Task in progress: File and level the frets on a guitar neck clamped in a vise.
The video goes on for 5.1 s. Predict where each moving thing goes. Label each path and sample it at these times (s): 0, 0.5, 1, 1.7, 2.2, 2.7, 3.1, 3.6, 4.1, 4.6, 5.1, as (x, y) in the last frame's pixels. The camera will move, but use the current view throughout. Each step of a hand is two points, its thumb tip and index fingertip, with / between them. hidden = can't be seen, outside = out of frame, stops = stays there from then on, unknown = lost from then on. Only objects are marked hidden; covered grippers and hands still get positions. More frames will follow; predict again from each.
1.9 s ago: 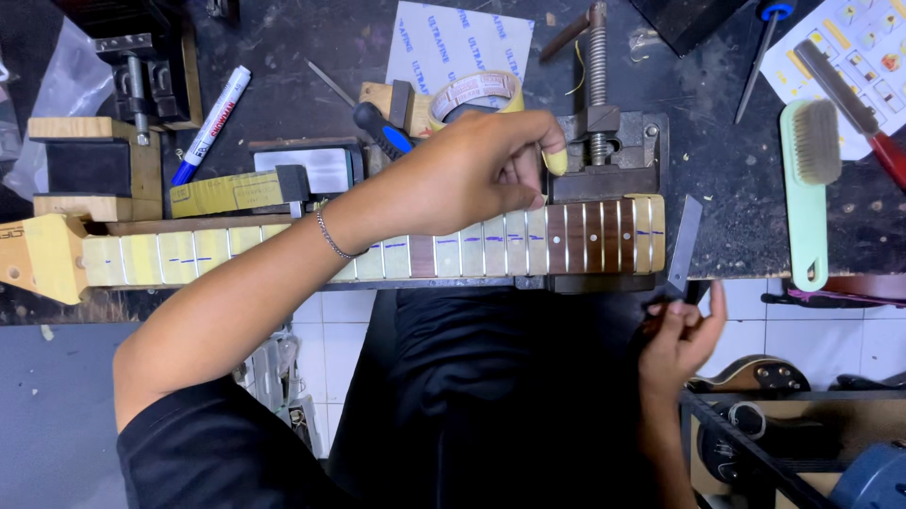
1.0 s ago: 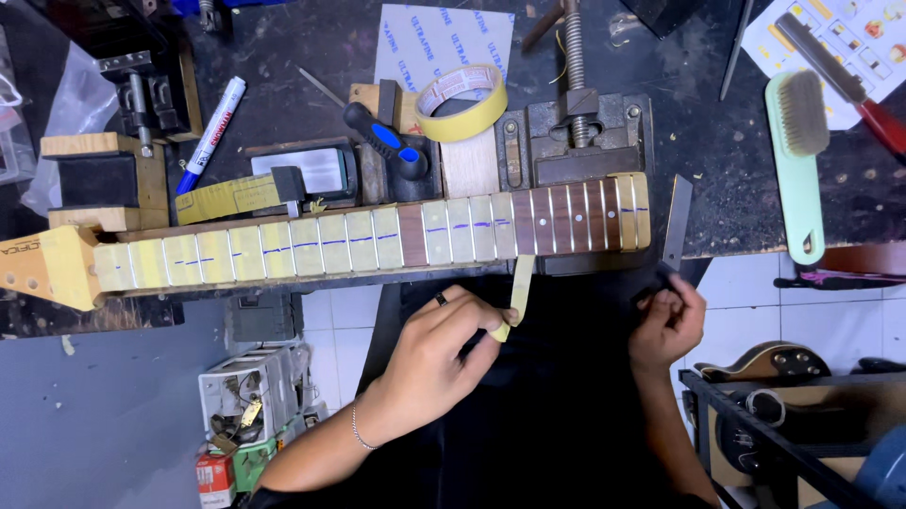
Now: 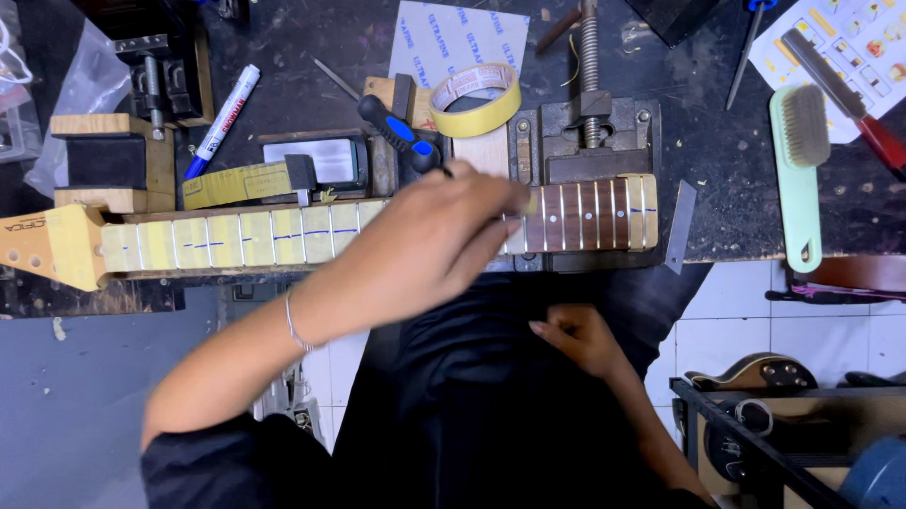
yellow masking tape strip: (515, 236) (515, 236) (515, 236) (517, 228) (516, 237) (526, 290) (634, 259) (628, 239) (649, 228) (657, 269) (725, 231)
left hand: (509, 238)/(515, 225) (505, 180)/(529, 148) (523, 196)/(532, 146) (513, 218)/(525, 154) (500, 247)/(504, 212) (518, 323)/(517, 301) (650, 234)/(676, 202) (627, 205)/(651, 179) (631, 199)/(649, 161) (631, 228)/(663, 181) (489, 195)/(523, 175)
right hand: (537, 320)/(566, 338) (552, 303)/(557, 322) (543, 300)/(547, 315) (534, 320)/(513, 320) (559, 322)/(547, 301) (538, 326)/(526, 315) (629, 279)/(606, 283) (624, 273)/(604, 273) (647, 267)/(618, 279) (662, 258)/(642, 276) (719, 226)/(718, 202)

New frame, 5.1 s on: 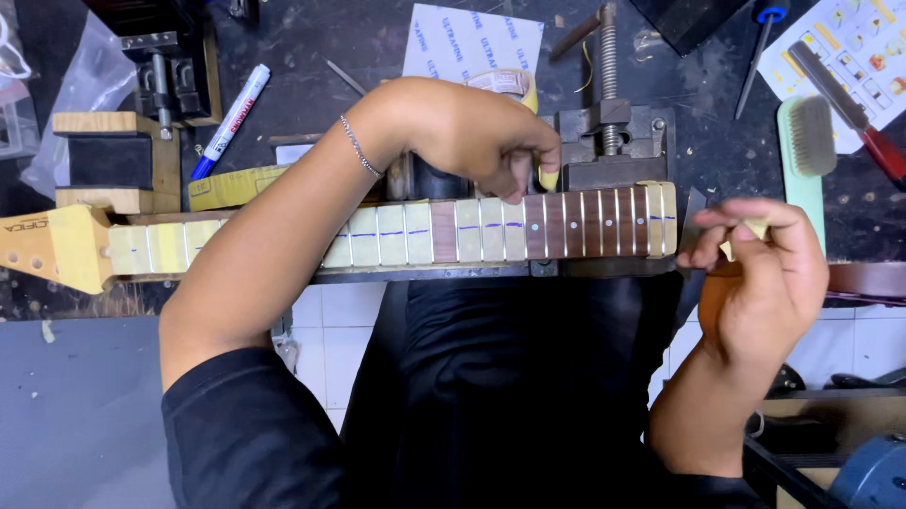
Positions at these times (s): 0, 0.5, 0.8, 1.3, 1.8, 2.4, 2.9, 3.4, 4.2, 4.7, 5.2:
yellow masking tape strip: (746, 233) (752, 271) (771, 231) (801, 168) (744, 112) (697, 61) stops
yellow masking tape strip: (514, 229) (514, 229) (514, 229) (516, 225) (517, 229) (587, 272) (608, 262) (630, 252) (641, 221) stops
left hand: (510, 195)/(542, 175) (502, 181)/(544, 168) (504, 165)/(533, 163) (512, 172)/(538, 168) (519, 185)/(535, 172) (533, 262)/(573, 262) (556, 328)/(588, 340) (640, 208)/(670, 190) (641, 178)/(666, 148) (643, 181)/(658, 147) (642, 182)/(650, 144)
right hand: (739, 229)/(738, 205) (772, 248)/(734, 291) (777, 212)/(758, 203) (783, 172)/(802, 144) (724, 95)/(726, 87) (586, 275)/(593, 280) (600, 317)/(581, 299) (616, 275)/(593, 276) (635, 254)/(593, 271) stops

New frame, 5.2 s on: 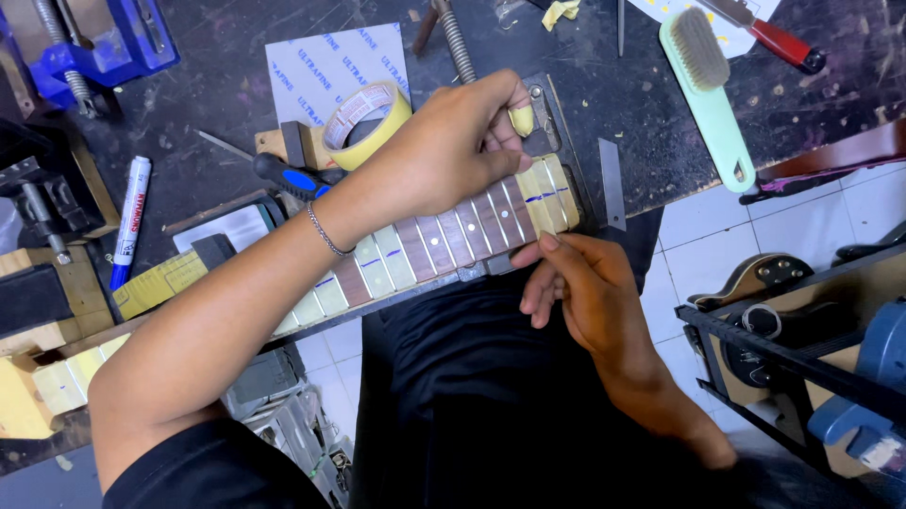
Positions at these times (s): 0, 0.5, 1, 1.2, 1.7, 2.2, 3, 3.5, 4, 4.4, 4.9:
left hand: (528, 163)/(519, 125) (526, 162)/(514, 129) (526, 160)/(512, 132) (524, 161)/(511, 134) (523, 160)/(509, 139) (526, 158)/(509, 138) (529, 156)/(507, 135) (528, 156)/(508, 134) (520, 156)/(510, 137) (511, 169)/(510, 144) (509, 173)/(527, 117)

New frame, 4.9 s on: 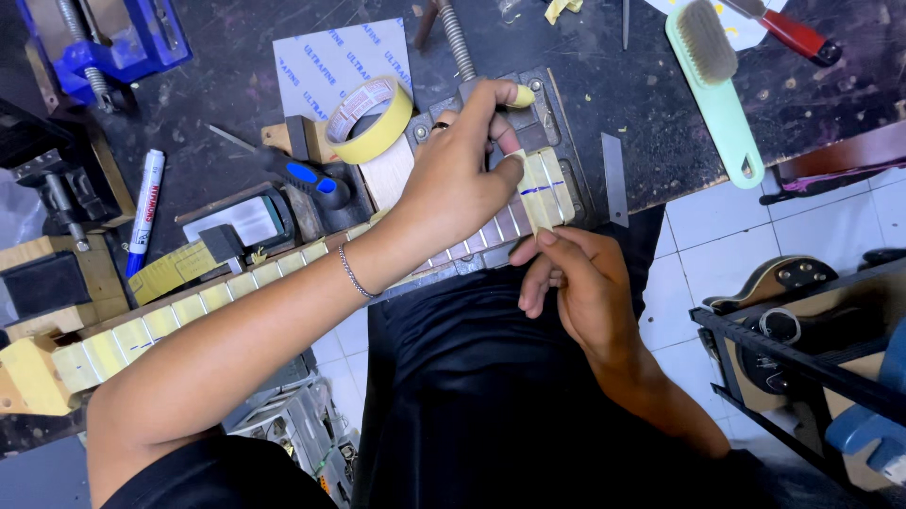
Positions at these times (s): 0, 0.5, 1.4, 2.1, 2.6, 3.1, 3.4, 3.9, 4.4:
left hand: (506, 166)/(523, 109) (511, 175)/(540, 95) (530, 219)/(564, 96) (516, 182)/(563, 94) (502, 148)/(519, 83) (498, 145)/(515, 100) (505, 134)/(520, 86) (507, 145)/(519, 110) (518, 142)/(526, 95)
right hand: (541, 232)/(512, 261) (542, 230)/(513, 259) (649, 232)/(615, 253) (596, 180)/(613, 121) (541, 228)/(552, 92) (527, 181)/(518, 75) (525, 156)/(506, 71) (536, 165)/(508, 64) (540, 161)/(508, 67)

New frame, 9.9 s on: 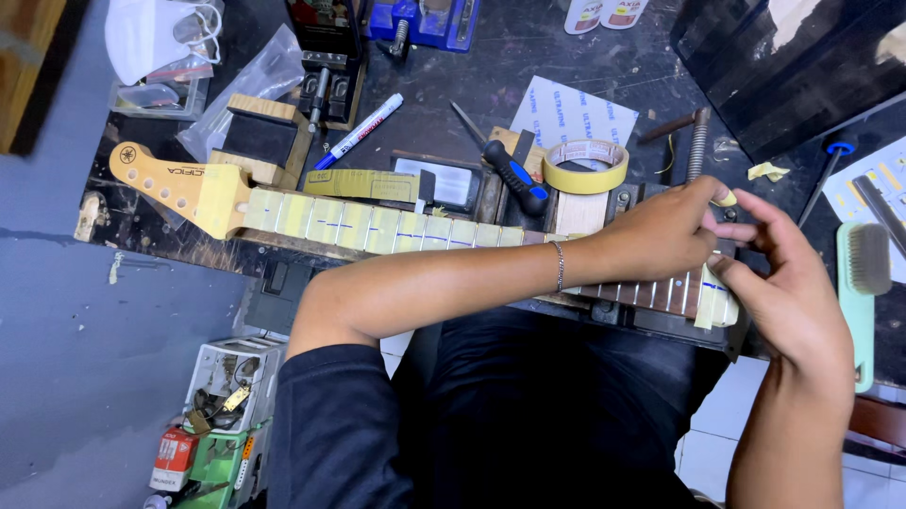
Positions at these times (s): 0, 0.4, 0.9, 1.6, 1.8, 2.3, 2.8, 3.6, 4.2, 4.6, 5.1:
left hand: (708, 239)/(727, 201) (705, 238)/(725, 203) (712, 230)/(731, 205) (709, 259)/(739, 230) (710, 258)/(737, 229) (704, 258)/(745, 236) (701, 270)/(743, 230) (704, 318)/(741, 237) (712, 251)/(725, 212) (714, 239)/(718, 207) (721, 233)/(725, 206)
right hand: (719, 263)/(736, 192) (720, 276)/(740, 194) (709, 314)/(747, 214) (703, 335)/(765, 236) (702, 336)/(758, 239) (709, 331)/(761, 239) (727, 321)/(763, 240) (757, 305)/(765, 238) (711, 323)/(779, 229) (716, 307)/(775, 214) (721, 281)/(766, 199)

